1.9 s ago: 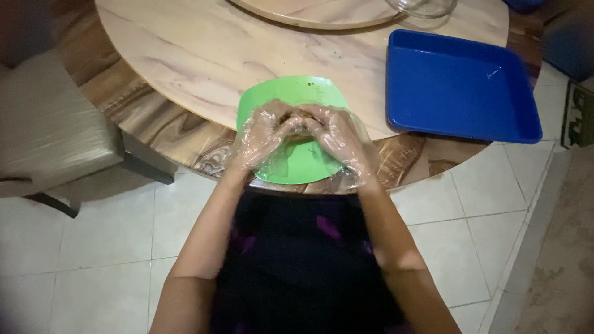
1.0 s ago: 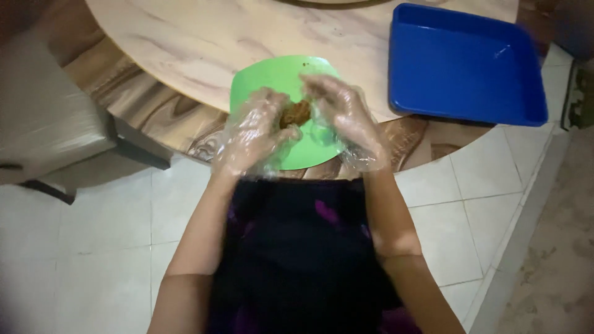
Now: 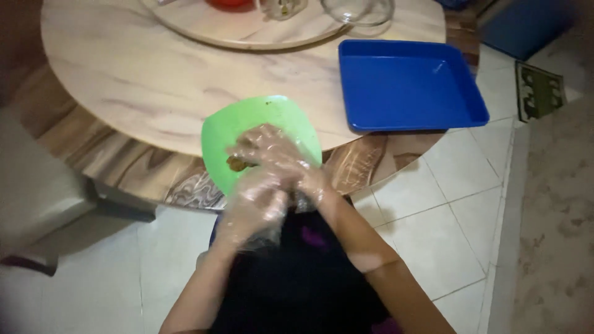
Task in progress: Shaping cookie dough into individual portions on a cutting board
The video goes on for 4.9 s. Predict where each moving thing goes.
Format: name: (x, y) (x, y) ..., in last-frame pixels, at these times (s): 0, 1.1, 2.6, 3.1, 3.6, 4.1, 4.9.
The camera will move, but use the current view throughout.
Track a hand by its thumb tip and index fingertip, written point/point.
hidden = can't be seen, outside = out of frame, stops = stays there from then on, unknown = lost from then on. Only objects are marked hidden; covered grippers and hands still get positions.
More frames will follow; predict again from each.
brown cookie dough: (241, 162) (257, 146) (237, 155) (234, 156) (232, 157) (232, 160) hidden
left hand: (297, 192)/(292, 170) (258, 159)/(249, 136) (252, 150)/(244, 136) (254, 152)/(248, 147) (253, 153)/(247, 153) (253, 162)/(244, 162) (168, 119)/(154, 118)
right hand: (245, 174)/(231, 151) (261, 161)/(251, 138) (262, 140)/(256, 134) (259, 150)/(258, 148) (260, 149)/(253, 139) (251, 175)/(250, 163) (227, 169)/(249, 164)

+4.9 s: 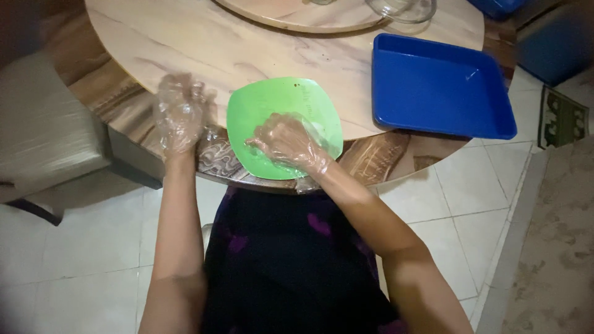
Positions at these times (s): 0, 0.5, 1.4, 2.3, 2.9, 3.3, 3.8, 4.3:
brown cookie dough: hidden hidden hidden (274, 134) (278, 148) (280, 158) (282, 170) (281, 167)
green plastic plate: (284, 128) (284, 128) (284, 128) (287, 138) (293, 158) (293, 162) (293, 165) (294, 160)
left hand: (198, 85)/(184, 82) (182, 72)/(178, 78) (187, 81)/(183, 85) (270, 96)/(270, 95) (285, 104)/(277, 111) stops
right hand: (248, 143)/(269, 142) (250, 154)/(265, 132) (248, 155)/(265, 142) (264, 158)/(266, 127) (267, 165)/(280, 170) (260, 169)/(271, 159) (274, 184)/(289, 154) (272, 179)/(289, 166)

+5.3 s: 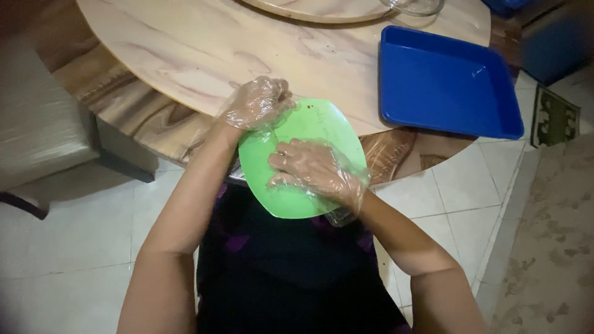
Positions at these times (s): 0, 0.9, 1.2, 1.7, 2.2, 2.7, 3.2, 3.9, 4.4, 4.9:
left hand: (292, 104)/(281, 106) (288, 111)/(281, 106) (288, 109)/(281, 104) (288, 108)/(280, 104) (290, 107)/(281, 105) (289, 107)/(281, 105) (289, 109)/(281, 105) (288, 109)/(282, 106) (290, 110)/(282, 106) (294, 121)/(285, 109)
right hand: (269, 184)/(271, 165) (300, 149)/(290, 143) (298, 157)/(289, 143) (295, 157)/(304, 150) (276, 149)/(299, 152) (275, 154)/(295, 161) (288, 173)/(281, 137) (283, 187)/(290, 164) (284, 165)/(302, 170) (292, 183)/(284, 150)

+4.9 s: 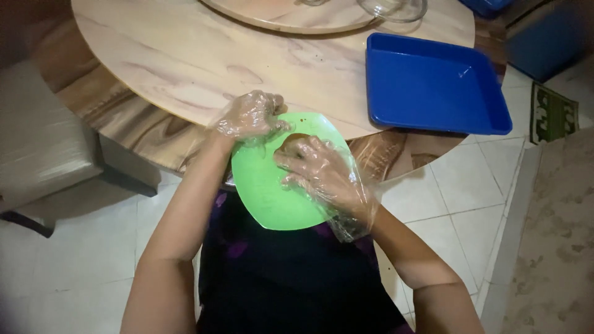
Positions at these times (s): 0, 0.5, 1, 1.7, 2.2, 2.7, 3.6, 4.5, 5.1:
brown cookie dough: (295, 145) (283, 157) (286, 174) (292, 147) (305, 144) (321, 161) (323, 151) (325, 158) hidden
left hand: (286, 126)/(278, 115) (284, 124)/(275, 115) (285, 127)/(273, 117) (281, 122)/(272, 111) (316, 164)/(307, 144) (323, 162)/(312, 161) (322, 161)/(317, 160) (315, 173)/(323, 164) (331, 177)/(319, 157)
right hand: (284, 184)/(276, 153) (277, 181)/(269, 142) (271, 191)/(281, 171) (320, 177)/(317, 148) (344, 181)/(337, 171) (350, 170)/(346, 174) (354, 170)/(346, 171) (353, 170)/(345, 171) (348, 176)/(341, 173)

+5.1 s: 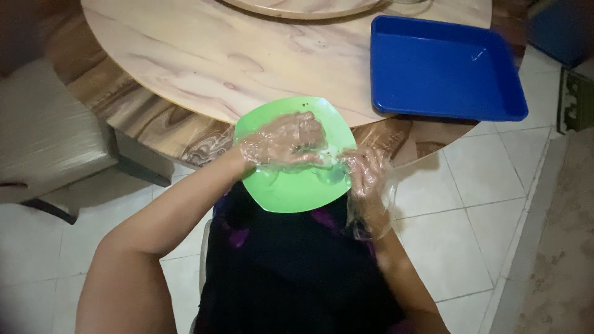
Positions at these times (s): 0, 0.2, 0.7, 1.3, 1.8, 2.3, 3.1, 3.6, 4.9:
left hand: (327, 164)/(318, 144) (329, 157)/(306, 149) (326, 159)/(307, 150) (325, 155)/(311, 149) (334, 137)/(316, 145) (319, 136)/(321, 132) (324, 142)/(306, 153) (322, 133)/(313, 137) (302, 171)/(305, 121)

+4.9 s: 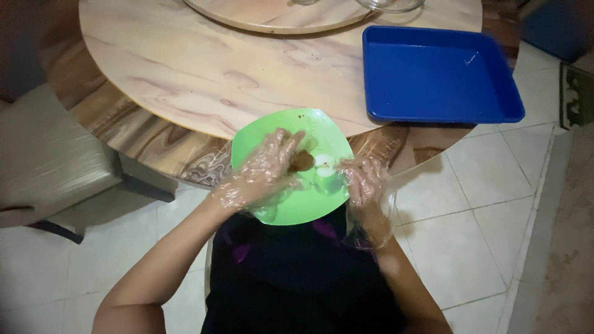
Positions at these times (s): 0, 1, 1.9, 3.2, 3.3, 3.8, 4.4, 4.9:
brown cookie dough: (301, 161) (304, 163) (315, 163) (307, 146) (308, 146) (310, 143) (302, 159) (288, 159)
left hand: (301, 187)/(302, 138) (297, 173)/(298, 166) (314, 164)/(312, 165) (306, 143)/(308, 135) (298, 159)/(304, 137) (303, 150)/(305, 149) (294, 169)/(293, 149) (278, 166)/(282, 159)
right hand: (338, 173)/(337, 172) (339, 176)/(335, 173) (339, 173)/(336, 171) (345, 173)/(341, 173) (345, 173)/(341, 172) (340, 176)/(334, 173) (324, 171)/(328, 157) (291, 173)/(286, 153)

